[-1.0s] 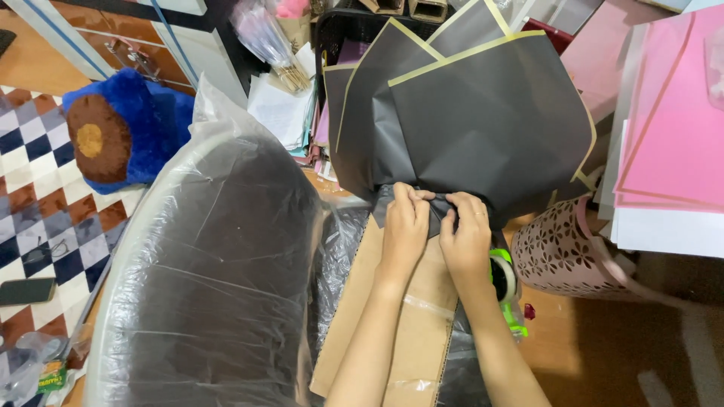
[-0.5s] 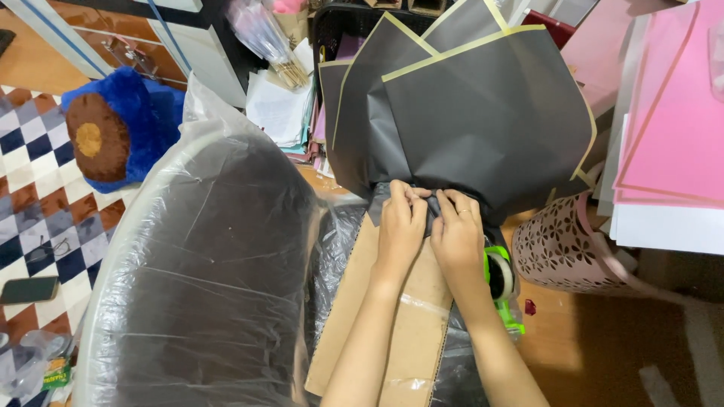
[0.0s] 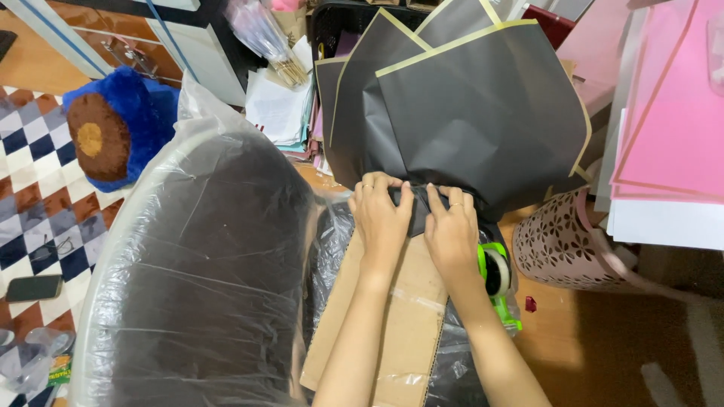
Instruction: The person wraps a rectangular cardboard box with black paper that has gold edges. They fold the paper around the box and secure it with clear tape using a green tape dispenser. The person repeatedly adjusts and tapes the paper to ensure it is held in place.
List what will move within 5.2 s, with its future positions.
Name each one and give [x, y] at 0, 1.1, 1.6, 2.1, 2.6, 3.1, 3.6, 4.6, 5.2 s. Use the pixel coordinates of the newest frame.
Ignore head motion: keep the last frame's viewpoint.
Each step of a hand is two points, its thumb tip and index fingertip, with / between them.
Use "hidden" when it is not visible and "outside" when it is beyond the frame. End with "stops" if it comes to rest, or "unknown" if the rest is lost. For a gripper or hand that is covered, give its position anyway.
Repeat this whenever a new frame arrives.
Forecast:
left hand: [406, 186]/[397, 189] [401, 186]/[391, 194] [399, 186]/[391, 194] [396, 185]/[389, 194] [387, 184]/[366, 187] [378, 197]/[386, 182] [403, 210]/[422, 195] [390, 207]/[410, 191] [386, 205]/[404, 189]
right hand: [435, 213]/[429, 189] [436, 209]/[418, 188] [435, 209]/[419, 183] [432, 208]/[417, 181] [433, 213]/[414, 186] [455, 220]/[443, 188] [511, 302]/[512, 283] [504, 367]/[502, 355] [513, 348]/[514, 352]

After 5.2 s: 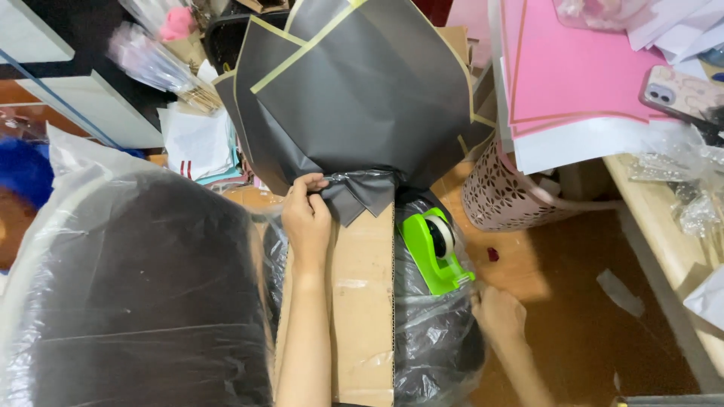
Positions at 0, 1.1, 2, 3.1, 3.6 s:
strip of clear tape: [472, 286] [341, 177] [335, 174] [348, 172] [348, 173]
left hand: [308, 201]/[320, 180] [314, 199]/[329, 186] [311, 200]/[315, 168] [333, 202]/[342, 166] [331, 200]/[339, 166]
right hand: [474, 296]/[478, 300] [354, 170]/[366, 179] [360, 167]/[373, 179] [363, 170]/[372, 183] [366, 172]/[363, 173]

